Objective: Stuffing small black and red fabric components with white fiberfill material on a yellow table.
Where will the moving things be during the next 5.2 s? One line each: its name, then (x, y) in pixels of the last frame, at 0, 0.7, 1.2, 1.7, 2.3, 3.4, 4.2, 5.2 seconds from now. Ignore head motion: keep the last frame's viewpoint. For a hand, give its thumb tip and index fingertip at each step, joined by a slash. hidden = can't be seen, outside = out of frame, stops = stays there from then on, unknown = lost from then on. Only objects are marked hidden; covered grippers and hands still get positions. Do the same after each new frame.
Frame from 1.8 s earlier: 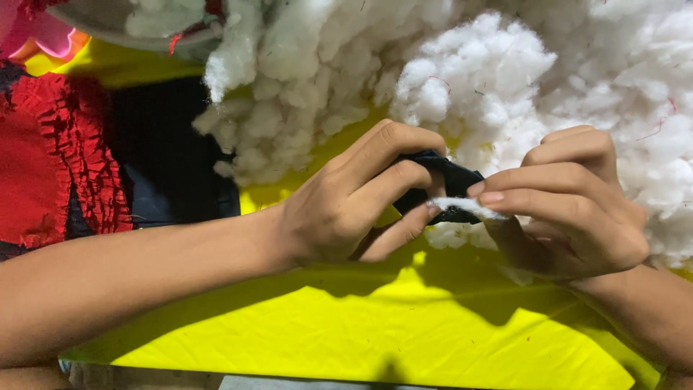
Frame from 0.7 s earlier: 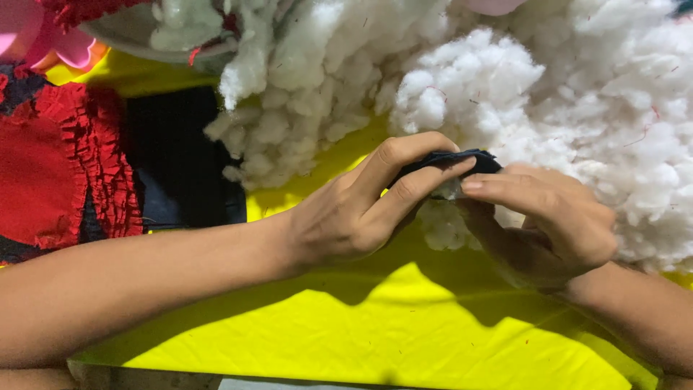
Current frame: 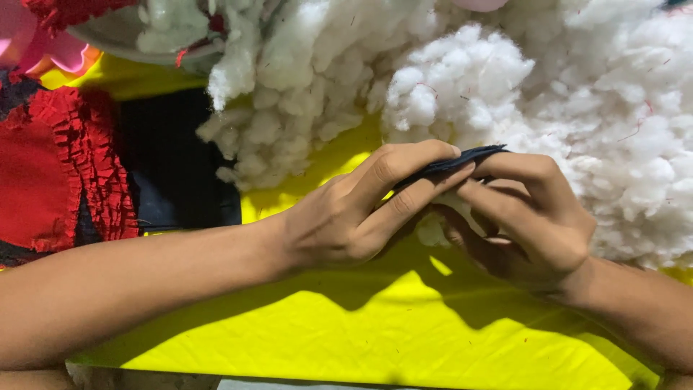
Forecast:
small black fabric pouch: (455, 163) (468, 173) (473, 176) (453, 153) (455, 140) (466, 100) (466, 98) (457, 96)
white fiberfill tuft: hidden hidden hidden hidden hidden (431, 199) (443, 175) (437, 197)
left hand: (421, 205)/(460, 169) (424, 216)/(459, 185) (421, 214)/(453, 175) (426, 193)/(443, 137) (434, 195)/(432, 123) (430, 197)/(412, 104) (420, 175)/(414, 102) (428, 176)/(395, 88)
right hand: (451, 207)/(458, 176) (434, 221)/(458, 216) (437, 243)/(452, 204) (514, 148)/(537, 129) (492, 136)/(512, 99) (473, 213)/(456, 192) (475, 179)/(472, 173) (422, 226)/(460, 180)

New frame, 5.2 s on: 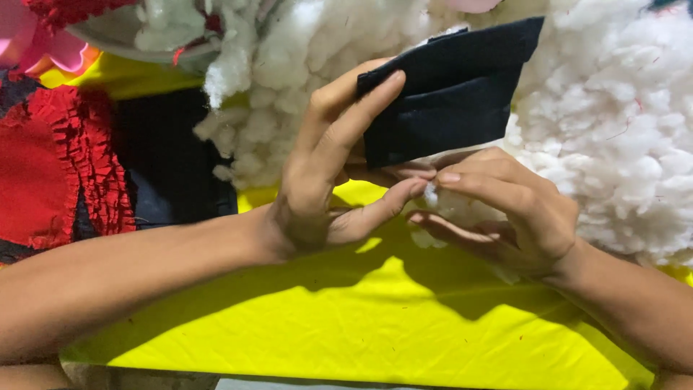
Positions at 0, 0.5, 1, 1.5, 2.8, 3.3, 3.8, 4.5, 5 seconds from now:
small black fabric pouch: (449, 93) (450, 96) (452, 131) (473, 147) (451, 170) (452, 183) (443, 160) (442, 159) (444, 168)
white fiberfill tuft: (431, 193) (440, 174) (514, 173) (457, 188) hidden (472, 169) (435, 174) hidden hidden
left hand: (422, 172)/(388, 84) (404, 168)/(392, 89) (408, 188)/(413, 112) (417, 191)/(436, 169) (422, 201)/(432, 179) (423, 204)/(437, 173) (418, 199)/(428, 189) (424, 196)/(427, 188) (413, 197)/(413, 181)
right hand: (417, 223)/(453, 177) (466, 194)/(495, 175) (532, 202)/(545, 169) (467, 177)/(470, 179) (437, 209)/(455, 184) (478, 197)/(498, 198) (438, 197)/(429, 183) (429, 211)/(434, 188) (443, 237)/(440, 200)

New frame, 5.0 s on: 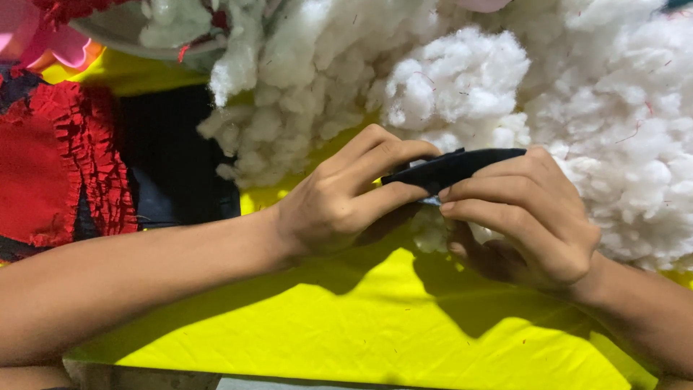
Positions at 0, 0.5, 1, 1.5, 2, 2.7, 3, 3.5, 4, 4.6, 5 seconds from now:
small black fabric pouch: (453, 169) (456, 184) (454, 192) (450, 193) (460, 197) (471, 200) (470, 198) (478, 203) (456, 143) (464, 181) (463, 182)
white fiberfill tuft: hidden hidden hidden hidden hidden hidden hidden hidden (565, 163) (445, 206) hidden
left hand: (421, 198)/(420, 182) (426, 200)/(413, 186) (427, 198)/(409, 190) (422, 193)/(408, 192) (422, 196)/(415, 186) (423, 211)/(414, 191) (428, 218)/(415, 182) (427, 222)/(425, 181) (418, 178)/(424, 151) (430, 212)/(442, 158) (430, 206)/(454, 194)
right hand: (450, 239)/(447, 202) (418, 214)/(486, 190) (422, 219)/(468, 197) (414, 223)/(467, 200) (422, 231)/(472, 202) (473, 283)/(496, 216) (489, 191)/(500, 136) (495, 186)/(480, 175) (555, 179)/(557, 135) (467, 213)/(471, 199) (472, 222)/(484, 197)

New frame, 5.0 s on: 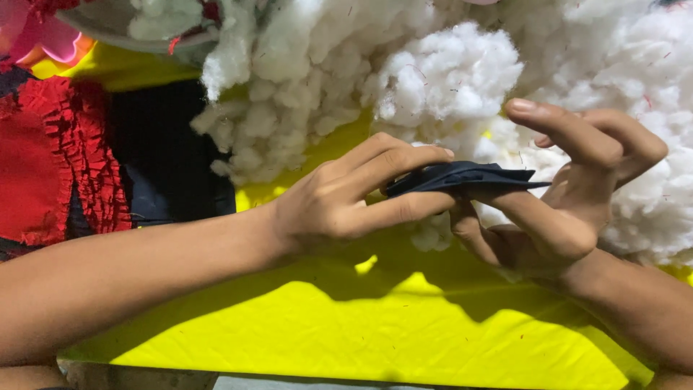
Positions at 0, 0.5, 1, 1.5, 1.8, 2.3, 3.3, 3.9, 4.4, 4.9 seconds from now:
small black fabric pouch: (460, 178) (455, 173) (455, 176) (454, 180) (453, 180) (450, 171) (480, 171) (466, 165) (456, 138) (414, 106)
left hand: (427, 202)/(452, 190) (424, 189)/(420, 181) (423, 190)/(426, 181) (425, 200)/(418, 193) (420, 193)/(413, 194) (417, 185)/(404, 185) (412, 179)/(435, 171) (424, 212)/(441, 151) (405, 165)/(434, 158) (403, 133)/(399, 111)
right hand: (470, 218)/(481, 194) (492, 187)/(488, 172) (445, 220)/(492, 170) (417, 232)/(483, 187) (410, 235)/(479, 183) (412, 233)/(472, 169) (443, 199)/(469, 189) (439, 216)/(442, 180) (496, 193)/(534, 151) (495, 150)/(508, 94)

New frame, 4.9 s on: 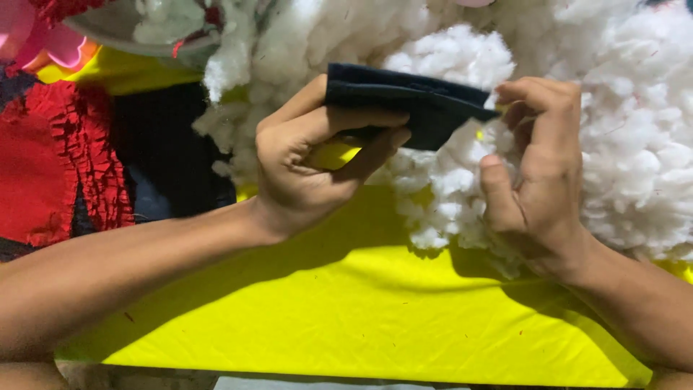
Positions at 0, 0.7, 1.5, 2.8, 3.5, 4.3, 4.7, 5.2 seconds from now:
small black fabric pouch: (412, 105) (460, 100) (466, 114) (463, 152) (458, 157) (455, 165) stops
white fiberfill tuft: hidden (451, 202) (470, 195) hidden hidden hidden hidden hidden
left hand: (402, 132)/(397, 110) (436, 208)/(422, 118) (425, 188)/(427, 136) (424, 189)/(462, 147) (426, 185)/(469, 161) (429, 186)/(471, 168) stops
right hand: (492, 148)/(504, 93) (450, 201)/(480, 194) (464, 193)/(487, 193) (462, 175)/(468, 169) (446, 189)/(453, 167) (433, 196)/(459, 183) (428, 208)/(446, 190) (433, 209)/(454, 179)

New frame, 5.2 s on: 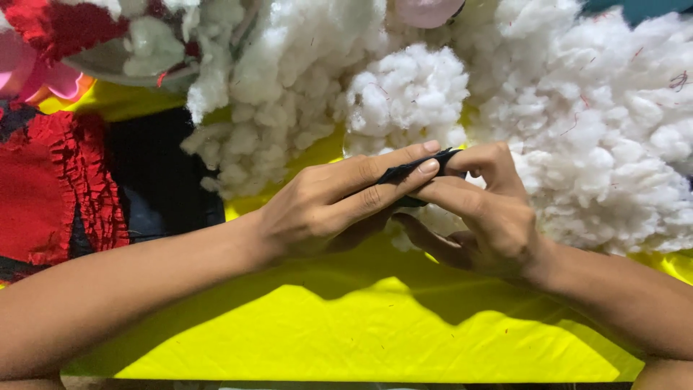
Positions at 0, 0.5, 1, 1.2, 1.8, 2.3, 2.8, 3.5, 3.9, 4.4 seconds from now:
small black fabric pouch: (417, 170) (403, 133) (375, 100) (380, 103) (387, 109) (403, 165) (403, 177) (402, 176) (402, 179) (407, 181)
white fiberfill tuft: hidden hidden hidden hidden (473, 149) (415, 208) (418, 190) hidden hidden (403, 205)
left hand: (395, 194)/(429, 169) (379, 182)/(366, 119) (377, 163)/(334, 78) (377, 164)/(341, 83) (380, 170)/(353, 93) (398, 198)/(406, 164) (389, 191)/(387, 182) (391, 197)/(400, 188) (406, 209)/(424, 182) (396, 207)/(386, 192)
right hand: (404, 211)/(419, 182) (471, 181)/(502, 149) (458, 140)/(473, 73) (445, 138)/(464, 82) (443, 149)/(471, 138) (434, 223)/(430, 211) (444, 202)/(447, 196) (435, 219)/(424, 210) (430, 205)/(428, 200) (428, 212)/(423, 201)

